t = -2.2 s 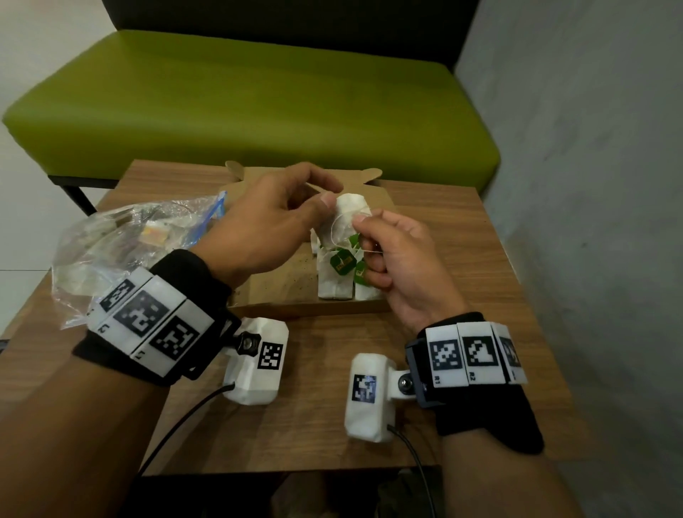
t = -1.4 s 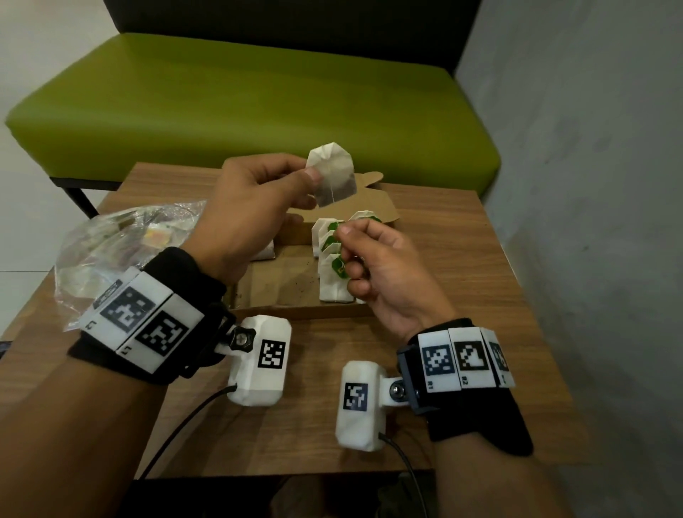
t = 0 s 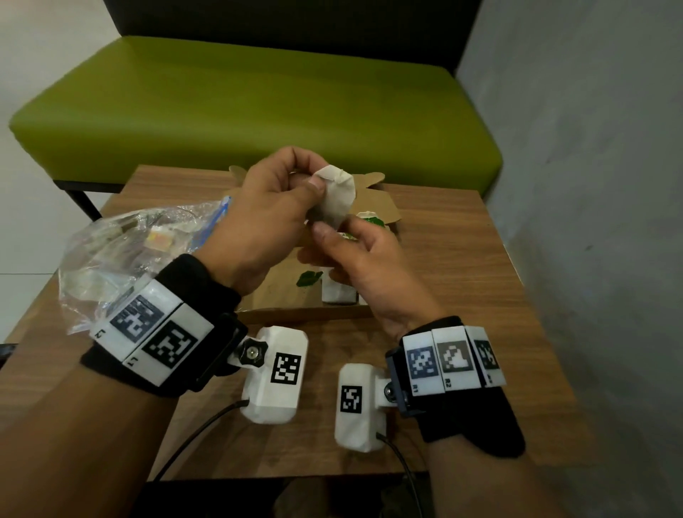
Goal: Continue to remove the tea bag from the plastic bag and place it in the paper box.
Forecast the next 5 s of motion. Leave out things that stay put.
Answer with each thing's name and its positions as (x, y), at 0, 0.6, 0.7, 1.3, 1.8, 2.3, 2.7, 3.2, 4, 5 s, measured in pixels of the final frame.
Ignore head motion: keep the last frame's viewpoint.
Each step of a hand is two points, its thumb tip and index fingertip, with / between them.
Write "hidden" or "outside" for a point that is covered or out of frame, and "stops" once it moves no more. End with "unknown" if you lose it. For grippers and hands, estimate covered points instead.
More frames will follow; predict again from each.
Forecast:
white tea bag with green tag: (334, 194) (320, 191) (311, 184) (310, 173) (333, 202) (332, 242) (325, 248) (333, 241) (339, 285) (343, 284)
left hand: (318, 180)/(329, 179) (315, 166)/(319, 173) (307, 162)/(313, 167) (299, 148)/(308, 162) (330, 177)/(335, 197) (341, 215)/(337, 228) (328, 212)/(323, 232) (337, 218)/(339, 226) (340, 278)/(338, 273) (339, 284)/(330, 280)
right hand: (317, 226)/(308, 220) (333, 218)/(322, 244) (343, 214)/(329, 242) (333, 220)/(328, 244) (337, 218)/(337, 226) (360, 226)/(346, 217) (342, 224)/(347, 215) (343, 225)/(340, 227) (361, 261)/(357, 266) (382, 267)/(380, 265)

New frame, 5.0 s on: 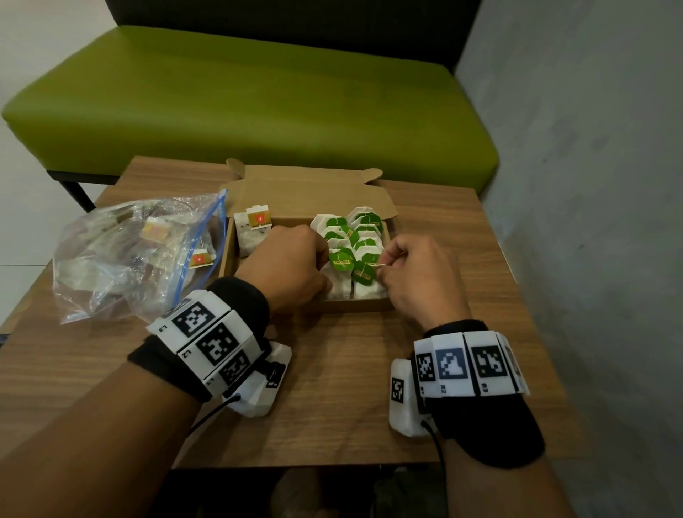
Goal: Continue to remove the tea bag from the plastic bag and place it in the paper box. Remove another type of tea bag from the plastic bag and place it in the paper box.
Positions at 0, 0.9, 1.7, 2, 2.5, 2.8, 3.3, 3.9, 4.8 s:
clear plastic bag with blue zipper: (137, 256) (137, 256) (137, 256) (137, 256) (137, 256) (126, 263) (86, 279) (97, 282) (72, 281)
bunch of orange-tagged tea bags: hidden hidden hidden hidden hidden hidden hidden (148, 258) (168, 243)
left hand: (334, 278)/(325, 273) (310, 261)/(318, 232) (318, 242)/(319, 224) (326, 242)/(323, 230) (136, 178)/(133, 190) (82, 246)/(52, 233) (50, 269)/(74, 219) (70, 269)/(109, 243) (82, 264)/(106, 254)
right hand: (378, 262)/(375, 260) (379, 267)/(379, 251) (374, 264)/(378, 249) (378, 261)/(377, 260) (233, 236)/(232, 242) (191, 258)/(193, 261) (130, 280)/(137, 274) (140, 289)/(164, 244) (144, 228)/(151, 237)

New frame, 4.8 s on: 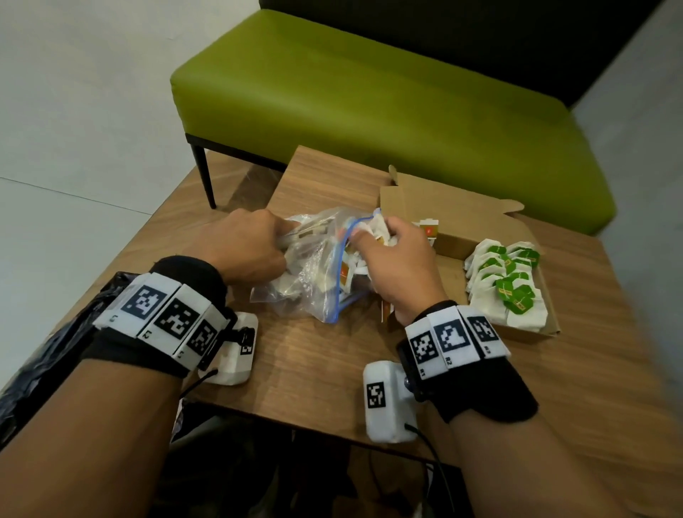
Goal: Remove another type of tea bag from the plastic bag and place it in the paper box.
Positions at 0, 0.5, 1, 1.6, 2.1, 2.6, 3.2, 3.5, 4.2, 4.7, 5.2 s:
clear plastic bag with blue zipper: (314, 265) (326, 265) (377, 260) stops
bunch of orange-tagged tea bags: (368, 244) (454, 185) (450, 205) (498, 221) (560, 280) (552, 290) (532, 288) (529, 288) (539, 288) (543, 288) (511, 296)
speckled tea bag with orange tag: hidden hidden hidden (426, 229) (528, 254) (520, 275) (533, 220) (514, 250) (520, 149) (529, 206) (564, 238)
speckled tea bag with orange tag: hidden hidden hidden hidden (471, 287) (497, 304) stops
left hand: (289, 244)/(300, 238) (283, 249)/(292, 251) (337, 175)/(345, 145) (421, 244)/(434, 229) (483, 247)/(475, 250) (472, 236)/(471, 246) (461, 167)/(460, 192) (468, 247)/(455, 235) (433, 115)/(441, 131) (450, 184)/(461, 185) (493, 214)/(505, 219)
right hand: (352, 226)/(354, 234) (454, 136)/(452, 151) (440, 167)/(443, 170) (507, 187)/(493, 181) (571, 259)/(553, 226) (545, 270)/(550, 246) (535, 254)/(533, 246) (522, 254)/(523, 242) (536, 245)/(546, 241) (542, 253)/(549, 241) (493, 242)/(487, 255)

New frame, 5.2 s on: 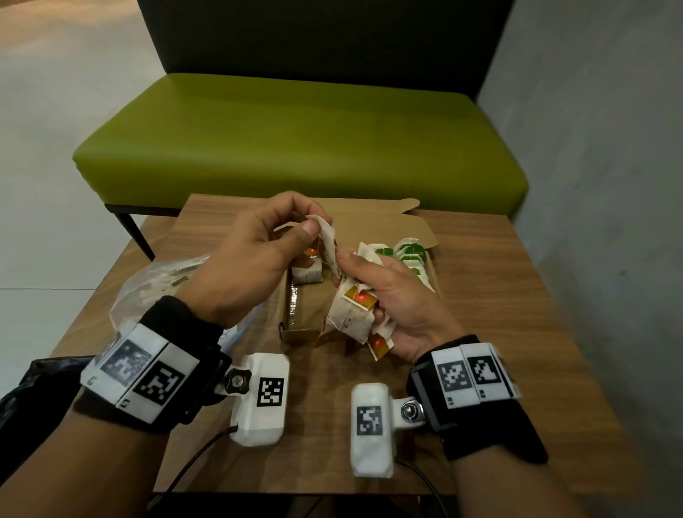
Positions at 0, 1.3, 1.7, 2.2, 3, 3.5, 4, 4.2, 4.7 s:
bunch of orange-tagged tea bags: (365, 299) (384, 287) (394, 281) (393, 280) (388, 280) (385, 277) (379, 273) (379, 272) (393, 264)
speckled tea bag with orange tag: (323, 240) (301, 274) stops
speckled tea bag with orange tag: (348, 311) (348, 311) (347, 305) (292, 209) (290, 232) (314, 260) (291, 240) (291, 240) (288, 235)
left hand: (319, 225)/(328, 227) (311, 231)/(301, 220) (345, 312)/(357, 281) (296, 196)/(289, 198) (315, 227)/(316, 231) (361, 257)/(357, 265) (329, 228)/(335, 236) (329, 236)/(330, 236) (316, 224)/(314, 236)
right hand: (336, 250)/(332, 265) (377, 229)/(377, 245) (400, 222)/(395, 231) (401, 226)/(397, 240) (387, 233)/(392, 229) (383, 238)/(385, 231) (350, 240)/(353, 247) (349, 244)/(348, 239) (364, 245)/(372, 247)

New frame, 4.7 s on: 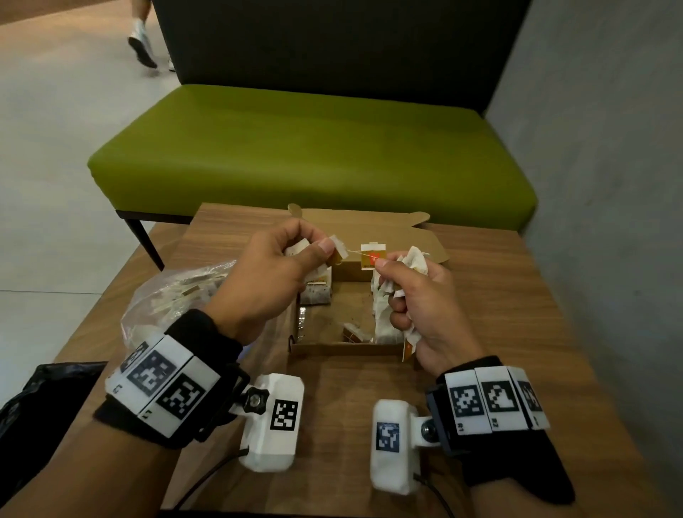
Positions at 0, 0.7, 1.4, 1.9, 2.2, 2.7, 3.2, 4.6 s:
bunch of orange-tagged tea bags: (406, 280) (414, 273) (404, 280) (398, 274) (395, 276) (393, 271) (418, 275) (383, 272)
speckled tea bag with orange tag: (304, 251) (299, 266) (320, 301) (319, 297) (319, 294) (313, 325) hidden (333, 280)
left hand: (329, 238)/(327, 250) (340, 268)/(331, 271) (350, 253)/(363, 250) (338, 244)/(338, 246) (345, 251)/(348, 256) (347, 277)/(372, 279) (349, 290)/(357, 279) (345, 241)/(342, 251)
right hand: (376, 260)/(385, 263) (384, 248)/(394, 245) (375, 247)/(381, 245) (366, 256)/(371, 250) (361, 258)/(361, 255) (360, 261)/(357, 256) (388, 249)/(390, 240) (347, 259)/(354, 266)

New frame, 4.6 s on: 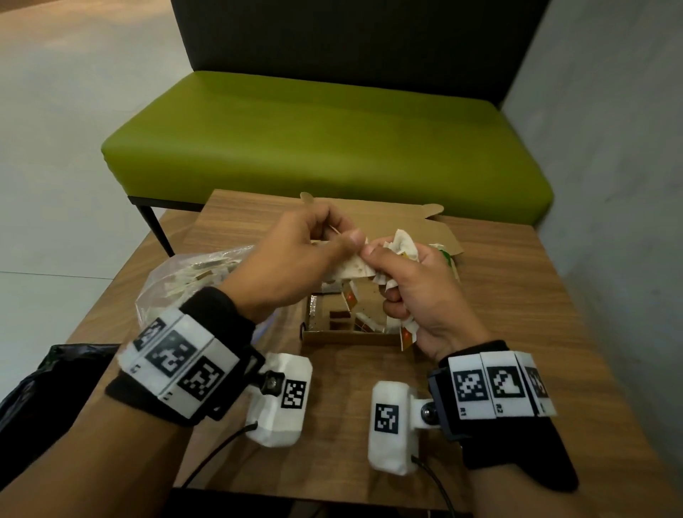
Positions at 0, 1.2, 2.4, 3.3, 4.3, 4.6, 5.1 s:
bunch of orange-tagged tea bags: (399, 262) (407, 256) (386, 272) (412, 261) (390, 267) (377, 271) (392, 258)
speckled tea bag with orange tag: (350, 267) (356, 248) (326, 200) (329, 201) (360, 218) (338, 202) (347, 231)
left hand: (361, 229)/(358, 239) (356, 233)/(361, 243) (315, 185)/(324, 187) (308, 181)/(316, 192) (343, 191)/(347, 203) (316, 182)/(323, 192) (353, 229)/(348, 225)
right hand: (362, 247)/(370, 254) (367, 249)/(380, 253) (349, 281)/(346, 277) (377, 256)/(373, 253) (350, 267)/(344, 268) (339, 278)/(342, 288) (351, 256)/(351, 260)

